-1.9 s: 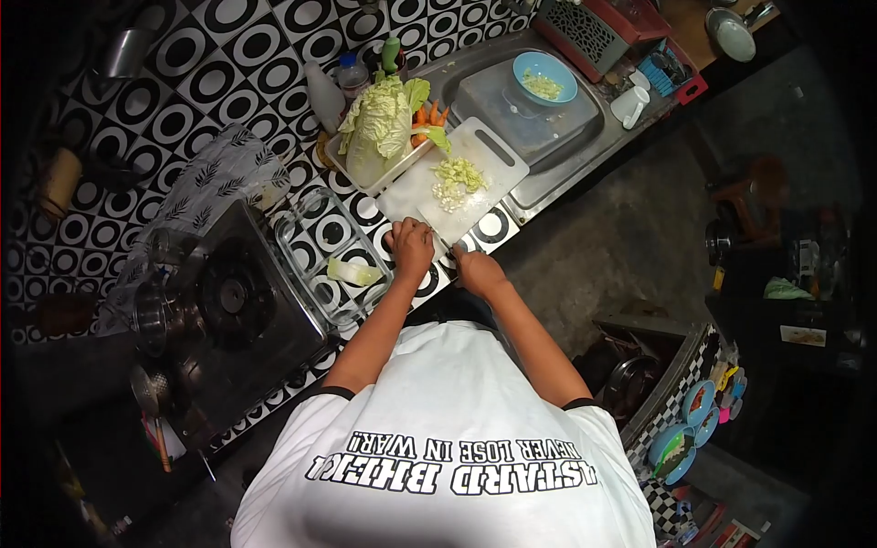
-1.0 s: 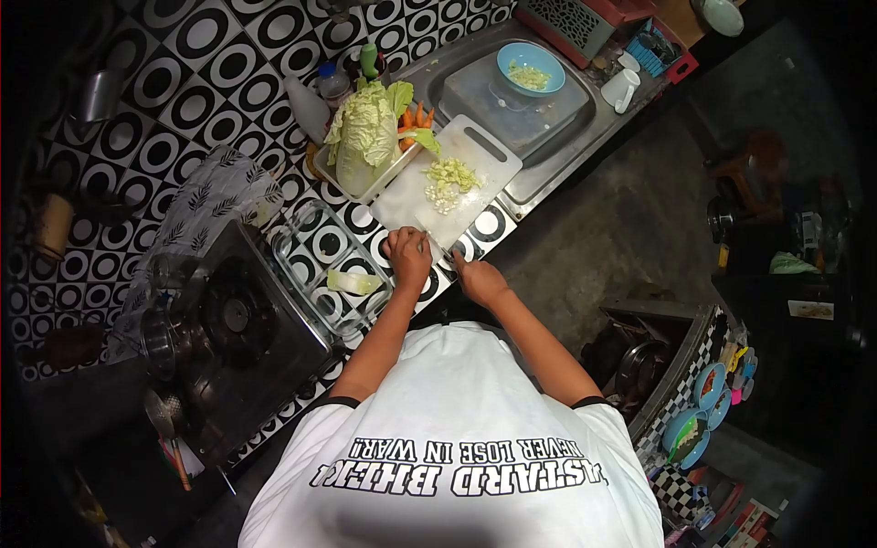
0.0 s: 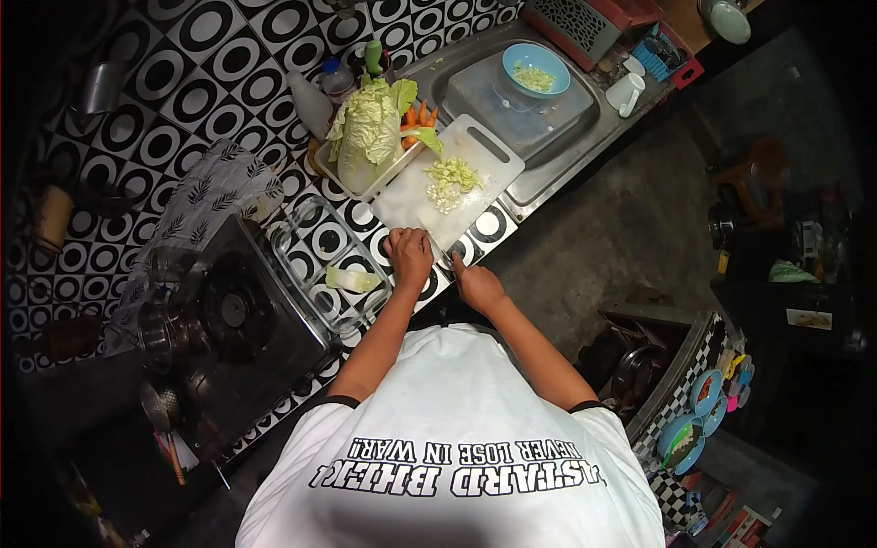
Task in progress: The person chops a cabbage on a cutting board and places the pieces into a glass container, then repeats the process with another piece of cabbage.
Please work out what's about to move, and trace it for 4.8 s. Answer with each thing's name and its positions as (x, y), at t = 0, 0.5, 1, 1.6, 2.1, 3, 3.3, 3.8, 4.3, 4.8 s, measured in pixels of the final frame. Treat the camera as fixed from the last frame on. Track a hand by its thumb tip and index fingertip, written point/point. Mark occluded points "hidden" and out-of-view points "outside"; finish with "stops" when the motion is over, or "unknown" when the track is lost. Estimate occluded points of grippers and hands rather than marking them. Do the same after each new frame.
kitchen knife with purple handle: (441, 251) (441, 253) (440, 250) (441, 248) (451, 221) (452, 229) (450, 231) (449, 238) stops
right hand: (460, 276)/(458, 254) (464, 281)/(457, 250) (461, 279)/(457, 249) (462, 274)/(460, 249) (475, 244)/(476, 237) (475, 242)/(471, 249) (472, 243)/(468, 254) (471, 249)/(469, 259) stops

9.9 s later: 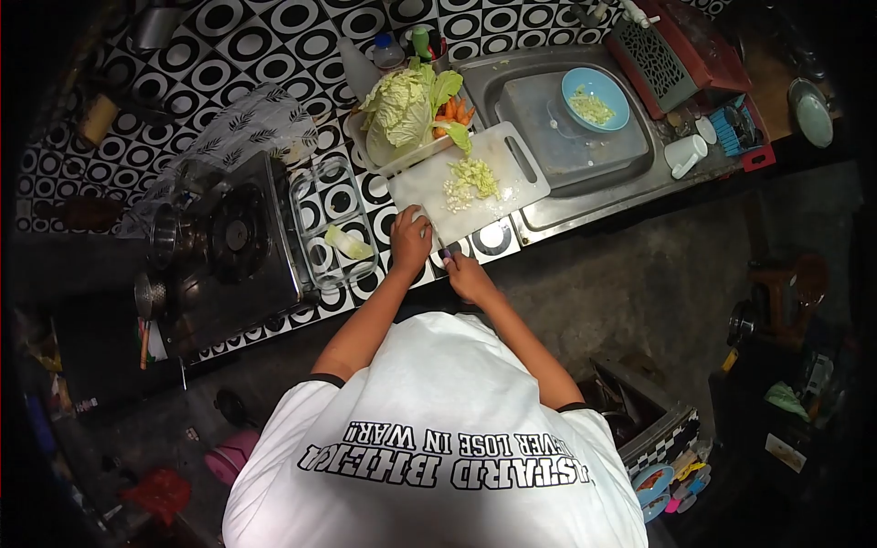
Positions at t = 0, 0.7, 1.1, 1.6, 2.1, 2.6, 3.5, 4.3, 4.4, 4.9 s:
right hand: (446, 259)/(453, 265) (442, 261)/(449, 268) (444, 261)/(449, 269) (445, 271)/(452, 278) (450, 281)/(455, 285) (452, 280)/(457, 282) (445, 264)/(452, 267) (449, 265)/(454, 262) (451, 269)/(456, 267) (466, 269)/(471, 270)

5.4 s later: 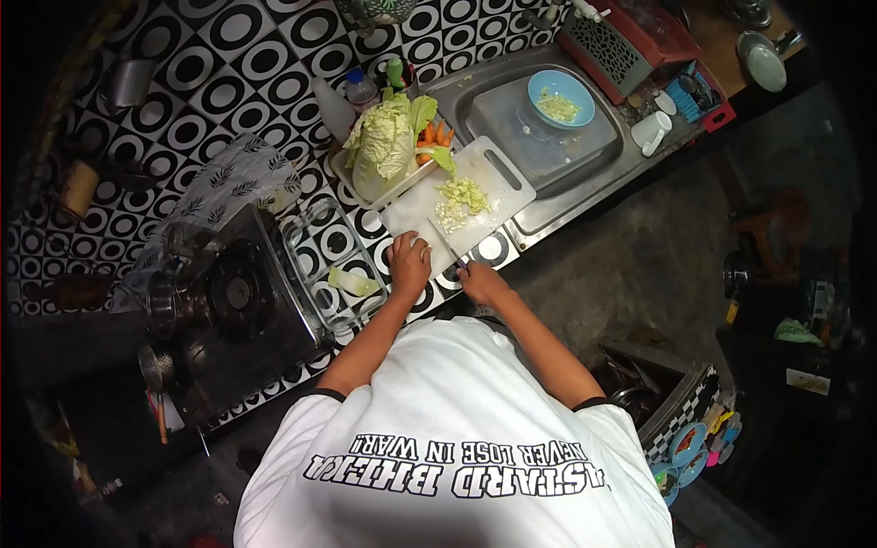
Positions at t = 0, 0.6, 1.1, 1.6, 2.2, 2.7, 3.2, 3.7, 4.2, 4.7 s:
kitchen knife with purple handle: (449, 248) (439, 256) (438, 261) (437, 260) (439, 262) (440, 262) (440, 263) (440, 263) (440, 267) (446, 278)
right hand: (459, 271)/(469, 276) (448, 272)/(455, 280) (446, 274)/(453, 284) (444, 276)/(451, 285) (444, 277)/(451, 284) (445, 278)/(454, 282) (444, 280)/(452, 285) (442, 284)/(451, 290) (443, 287)/(451, 294) (448, 298)/(459, 309)

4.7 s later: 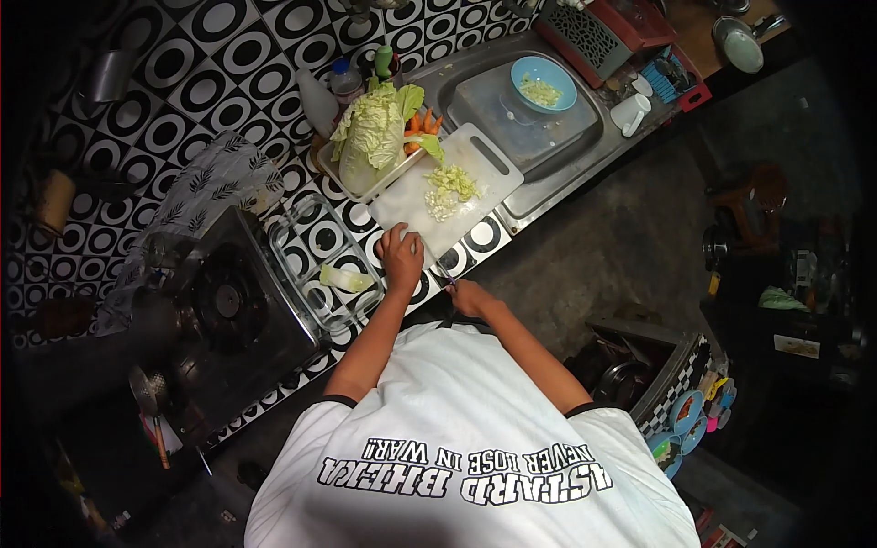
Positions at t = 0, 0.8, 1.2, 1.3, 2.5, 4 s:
kitchen knife with purple handle: (440, 267) (442, 232) (442, 228) (447, 229) (455, 235) (414, 257)
pale cabbage stalk piece: (408, 234) (410, 232) (411, 236) (424, 234) (405, 256) (337, 261)
left hand: (417, 240)/(416, 238) (420, 239)/(416, 236) (420, 241)/(414, 231) (427, 248)/(428, 230) (405, 254)/(405, 243) (361, 279)/(344, 261)
right hand: (445, 287)/(455, 297) (452, 257)/(462, 265) (462, 247)/(470, 247) (470, 244)/(477, 241) (475, 249)/(478, 249) (429, 268)/(434, 267)

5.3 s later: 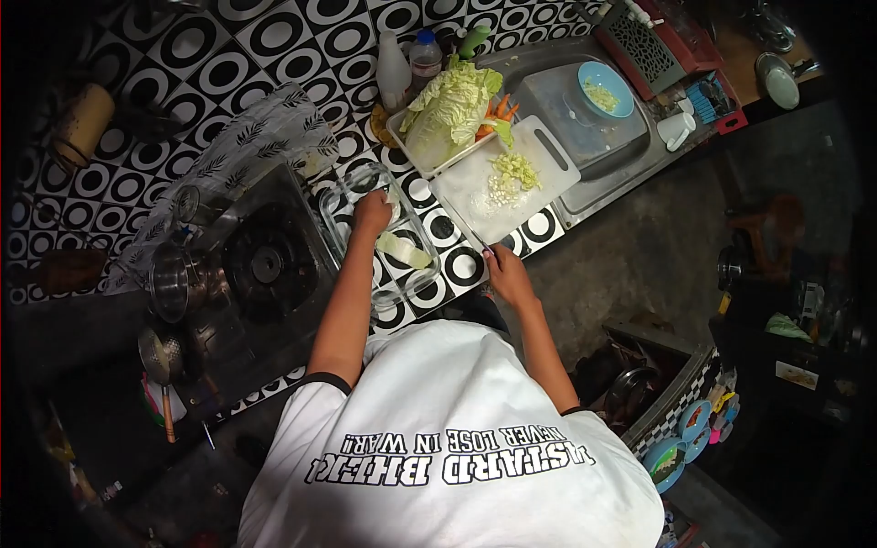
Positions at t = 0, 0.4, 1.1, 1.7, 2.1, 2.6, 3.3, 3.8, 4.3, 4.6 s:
kitchen knife with purple handle: (476, 237) (474, 234) (479, 235) (493, 236) (527, 239) (521, 231) (511, 227) (524, 223) (535, 198) (537, 190)
pale cabbage stalk piece: (391, 199) (379, 188) (377, 203) (375, 205) (468, 209) (472, 216) (473, 232) (479, 222) stops
left hand: (392, 204)/(383, 202) (381, 195)/(374, 192) (381, 206)/(372, 202) (383, 206)/(373, 205) (461, 210)/(456, 203) (462, 216)/(451, 216) (475, 244)/(464, 231) (481, 234)/(471, 223) stops
right hand: (488, 252)/(489, 255) (487, 248)/(488, 251) (491, 254)/(493, 256) (503, 252)/(505, 253) (534, 252)/(535, 252) (535, 248)/(534, 248) (529, 240)/(529, 241) (546, 235)/(542, 231) (560, 213)/(554, 205) (561, 205)/(554, 201)

